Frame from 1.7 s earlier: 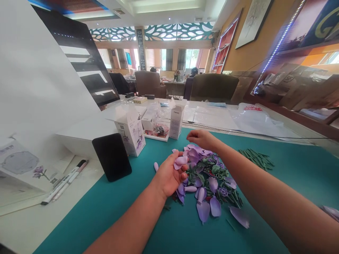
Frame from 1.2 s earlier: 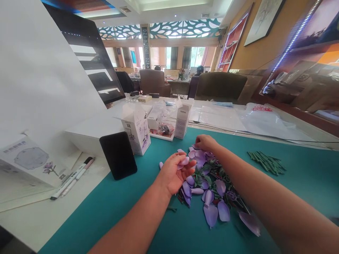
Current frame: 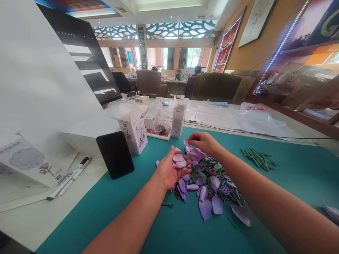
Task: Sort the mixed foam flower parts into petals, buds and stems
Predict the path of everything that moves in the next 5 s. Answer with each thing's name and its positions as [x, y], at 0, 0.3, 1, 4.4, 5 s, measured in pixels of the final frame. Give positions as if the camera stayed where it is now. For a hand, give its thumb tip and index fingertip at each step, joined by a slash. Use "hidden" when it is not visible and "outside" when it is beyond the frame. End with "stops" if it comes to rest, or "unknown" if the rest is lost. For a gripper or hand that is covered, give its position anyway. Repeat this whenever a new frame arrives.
left hand: [174, 147]/[181, 152] [179, 151]/[180, 151] [175, 151]/[176, 150] [171, 146]/[173, 147] [167, 148]/[169, 149]
right hand: [188, 143]/[187, 145] [187, 142]/[185, 144] [184, 140]/[185, 137] [287, 166]/[280, 165] [176, 150]/[177, 145]

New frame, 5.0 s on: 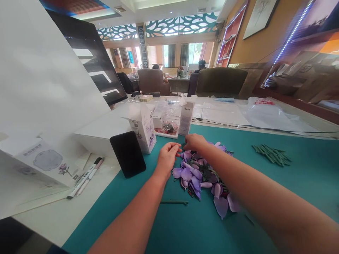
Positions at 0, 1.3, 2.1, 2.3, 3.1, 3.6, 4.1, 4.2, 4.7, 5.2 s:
bunch of lilac foam petals: hidden [173, 149] [174, 148] [168, 149] [165, 147] hidden hidden hidden [192, 161] [193, 157]
left hand: [179, 146]/[180, 147] [175, 146]/[172, 145] [176, 143]/[174, 146] [171, 145]/[170, 142] [171, 151]/[173, 148] [183, 157]/[190, 157] [196, 173]/[204, 174] [195, 171]/[203, 172] [195, 161]/[202, 162] [204, 155]/[199, 161]
right hand: [186, 148]/[186, 143] [188, 150]/[187, 151] [187, 154]/[183, 155] [195, 173]/[187, 176] [210, 165]/[194, 159] [219, 156]/[208, 154] [212, 158]/[208, 161] [209, 158]/[207, 160] [205, 159]/[208, 162] [207, 156]/[202, 160]

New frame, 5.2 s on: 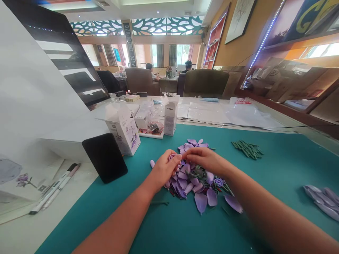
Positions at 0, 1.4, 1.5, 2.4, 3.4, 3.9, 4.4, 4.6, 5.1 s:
bunch of lilac foam petals: [172, 157] [163, 157] [164, 157] [165, 157] [205, 185] [286, 197] outside outside hidden
left hand: [182, 154]/[179, 161] [166, 144]/[168, 149] [166, 144]/[169, 149] [167, 145]/[170, 149] [210, 199]/[203, 165] [199, 201]/[201, 192] [212, 221]/[218, 193] [204, 215]/[219, 195] [211, 216]/[220, 191]
right hand: [186, 155]/[183, 159] [215, 151]/[204, 150] [215, 155]/[204, 158] [207, 160]/[195, 164] [204, 164]/[199, 170] unknown

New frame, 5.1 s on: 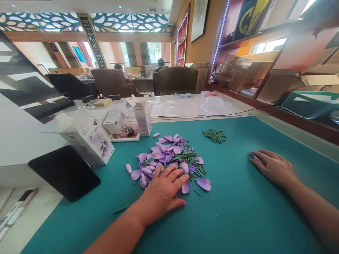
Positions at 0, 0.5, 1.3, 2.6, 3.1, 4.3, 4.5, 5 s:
bunch of lilac foam buds: hidden hidden hidden hidden [128, 161] [122, 156] stops
left hand: [184, 203]/[189, 178] [157, 161]/[159, 155] [154, 160]/[158, 158] [143, 153]/[141, 160] [129, 149]/[132, 149] [122, 152]/[118, 148] [122, 151]/[117, 148] [113, 146]/[117, 148]

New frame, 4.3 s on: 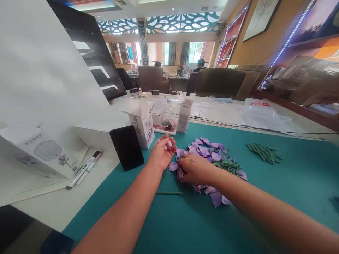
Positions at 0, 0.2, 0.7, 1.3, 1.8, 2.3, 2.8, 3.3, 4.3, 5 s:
bunch of lilac foam buds: [168, 144] [168, 144] [166, 143] [160, 141] [160, 142] [168, 147] [170, 147] [168, 149] stops
lilac foam bud: [167, 157] [167, 157] [167, 157] [167, 157] [176, 136] hidden hidden hidden hidden hidden
left hand: [169, 140]/[167, 136] [169, 140]/[166, 136] [163, 133]/[165, 136] [161, 133]/[160, 133] [159, 133]/[161, 135] [170, 137]/[170, 138] [169, 137]/[171, 139] [163, 135]/[173, 142] [170, 137]/[171, 140] [171, 138]/[172, 140]
right hand: [183, 176]/[182, 171] [181, 175]/[181, 171] [178, 161]/[182, 162] [175, 150]/[175, 152] [175, 139]/[174, 138] [182, 147]/[181, 150] [185, 164]/[184, 164] [173, 144]/[174, 146] [185, 164]/[187, 160] [185, 165]/[190, 166]

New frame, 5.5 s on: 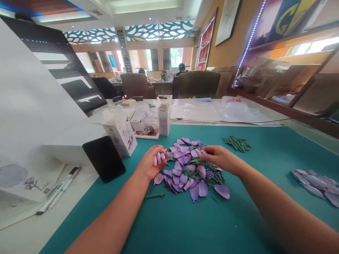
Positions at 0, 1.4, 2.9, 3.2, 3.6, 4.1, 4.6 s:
bunch of lilac foam buds: [158, 158] hidden [252, 165] [261, 168] stops
left hand: [164, 147]/[162, 148] [269, 172]/[260, 151] [184, 162]/[187, 161] [181, 178]/[182, 182] [185, 188]/[177, 187] [178, 178]/[174, 183] [179, 180]/[175, 181]
right hand: [199, 156]/[207, 160] [262, 156]/[252, 156] [252, 159]/[248, 154] [208, 178]/[202, 179] [189, 186]/[189, 188] [196, 173]/[190, 171] [200, 164]/[196, 161]

